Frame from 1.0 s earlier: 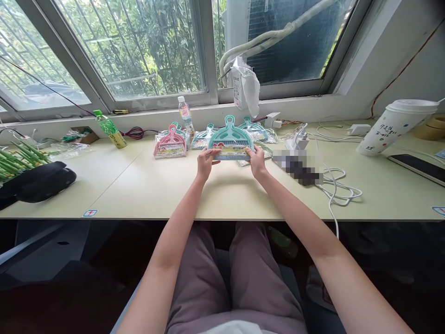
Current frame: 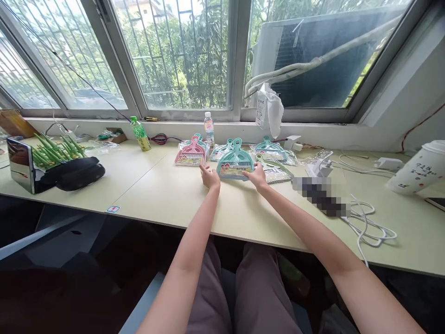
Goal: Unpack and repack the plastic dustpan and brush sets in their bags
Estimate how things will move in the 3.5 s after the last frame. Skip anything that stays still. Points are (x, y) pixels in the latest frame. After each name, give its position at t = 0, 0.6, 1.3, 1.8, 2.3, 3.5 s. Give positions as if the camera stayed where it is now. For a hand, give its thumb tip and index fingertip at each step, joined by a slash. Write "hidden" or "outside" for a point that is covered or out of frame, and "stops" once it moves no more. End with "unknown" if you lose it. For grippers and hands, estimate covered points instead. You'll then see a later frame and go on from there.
teal dustpan and brush set in bag: (234, 156) (222, 151) (226, 149) stops
green dustpan: (275, 172) (275, 172) (268, 172) (248, 169) (230, 165) (239, 163)
green hand brush: (275, 173) (275, 173) (268, 172) (250, 169) (231, 166) (240, 165)
clear plastic bag: (277, 173) (277, 173) (268, 174) (250, 171) (231, 168) (241, 169)
printed label card: (277, 176) (277, 176) (269, 176) (253, 175) (234, 173) (248, 173)
left hand: (214, 170)/(204, 160) (215, 171)/(217, 167) (217, 170)/(220, 167) (233, 165)/(232, 164) (223, 164)/(223, 166) (226, 163)/(228, 169)

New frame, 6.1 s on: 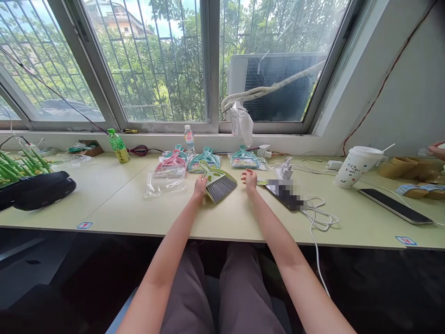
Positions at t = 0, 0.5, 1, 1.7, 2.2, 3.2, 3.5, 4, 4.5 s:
green dustpan: hidden (223, 193) (202, 178) (211, 190) (230, 196) (232, 197) (229, 194) (216, 182) (209, 179)
green hand brush: hidden (222, 189) (233, 192) (247, 195) (232, 196) (233, 198) (229, 195) (217, 183) (209, 180)
right hand: (245, 171)/(244, 172) (222, 178)/(225, 179) unknown

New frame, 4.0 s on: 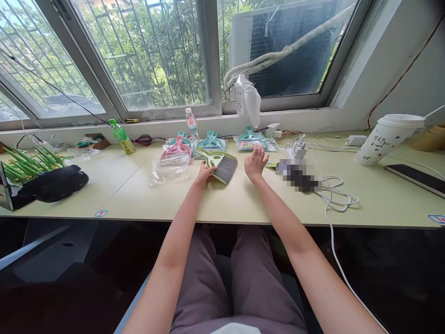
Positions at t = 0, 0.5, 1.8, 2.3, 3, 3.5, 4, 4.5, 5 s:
green dustpan: (221, 167) (214, 164) (219, 158) (215, 156) (228, 152) (232, 156) (235, 156) (235, 156) (231, 152)
green hand brush: (222, 168) (214, 165) (219, 160) (217, 157) (229, 152) (234, 155) (237, 156) (236, 156) (232, 152)
clear plastic bag: (170, 172) (170, 172) (170, 172) (170, 172) (167, 169) (205, 171) (213, 176) (213, 173) (199, 156)
printed label card: (271, 165) hidden (221, 160) (219, 160) (233, 154) (238, 157) (241, 157) (241, 158) (237, 153)
left hand: (218, 168)/(211, 160) (209, 165)/(202, 158) (218, 166)/(208, 157) (215, 165)/(206, 155) (193, 171)/(186, 162) (199, 169)/(204, 171) (225, 179)/(225, 170) (226, 179)/(228, 175) (200, 164)/(202, 160)
right hand: (248, 158)/(251, 149) (235, 168)/(236, 163) (218, 167)/(224, 157) (226, 164)/(229, 155) (234, 160)/(238, 154) (238, 160)/(241, 155) stops

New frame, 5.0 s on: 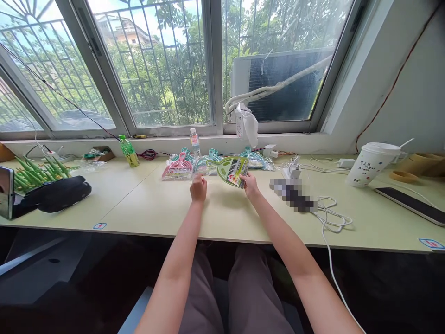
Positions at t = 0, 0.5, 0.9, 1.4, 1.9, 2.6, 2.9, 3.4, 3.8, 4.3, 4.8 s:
green dustpan: (232, 170) (230, 172) (232, 172) (225, 173) (228, 175) (226, 178) (224, 179) (223, 181) (225, 177) (233, 168) (231, 170)
green hand brush: (233, 170) (232, 172) (233, 172) (227, 173) (229, 175) (227, 177) (226, 178) (224, 179) (226, 176) (234, 168) (232, 170)
clear plastic bag: (202, 172) (191, 172) (180, 187) (186, 190) (187, 190) (187, 188) (185, 191) (179, 189) (186, 170) (191, 167) (203, 167)
printed label card: (238, 172) (236, 173) (238, 172) (232, 173) (234, 175) (232, 177) (231, 178) (229, 179) (231, 176) (239, 171) (237, 172)
left hand: (203, 180)/(204, 176) (193, 178)/(192, 176) (192, 184)/(197, 180) (203, 187)/(204, 183) (204, 187)/(202, 183) (202, 188)/(203, 181) (201, 186)/(197, 178) (194, 189)/(198, 184) (196, 178)/(199, 174) (186, 173)/(177, 173) (198, 177)/(195, 175)
right hand: (240, 176)/(241, 171) (238, 177)/(238, 171) (239, 176)/(240, 169) (234, 177)/(234, 170) (235, 179)/(236, 173) (234, 180)/(234, 174) (233, 181)/(233, 175) (231, 182)/(231, 177) (233, 180)/(233, 175) (239, 174)/(240, 169) (238, 173)/(240, 168)

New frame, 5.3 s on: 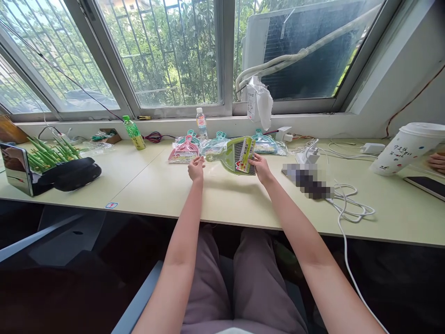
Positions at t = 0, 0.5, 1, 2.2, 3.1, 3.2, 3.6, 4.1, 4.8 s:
clear plastic bag: (214, 150) (218, 153) (228, 154) (239, 153) (240, 155) (239, 155) (242, 154) (240, 154) (243, 151)
left hand: (203, 155)/(201, 158) (212, 160)/(202, 157) (217, 161)/(206, 154) (237, 167)/(241, 165) (240, 170)/(235, 161) (240, 171)/(233, 160) (236, 164)/(241, 165) (232, 161)/(234, 159) (239, 164)/(237, 157)
right hand: (246, 160)/(246, 153) (246, 160)/(245, 153) (247, 163)/(247, 154) (250, 160)/(258, 154) (247, 161)/(255, 158) (246, 162)/(254, 159) (250, 159)/(258, 156) (249, 161)/(263, 158) (249, 157)/(268, 156)

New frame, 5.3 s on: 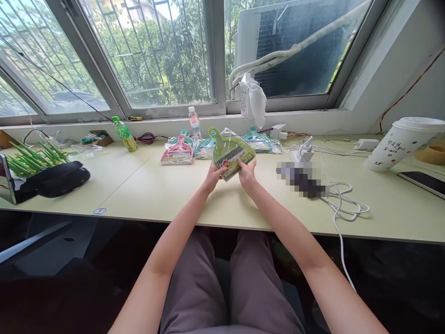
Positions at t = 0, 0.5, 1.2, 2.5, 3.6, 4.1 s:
right hand: (237, 158)/(255, 156) (236, 162)/(254, 152) (237, 162)/(253, 147) (238, 152)/(257, 138) (238, 153)/(255, 134) (239, 153)/(252, 139)

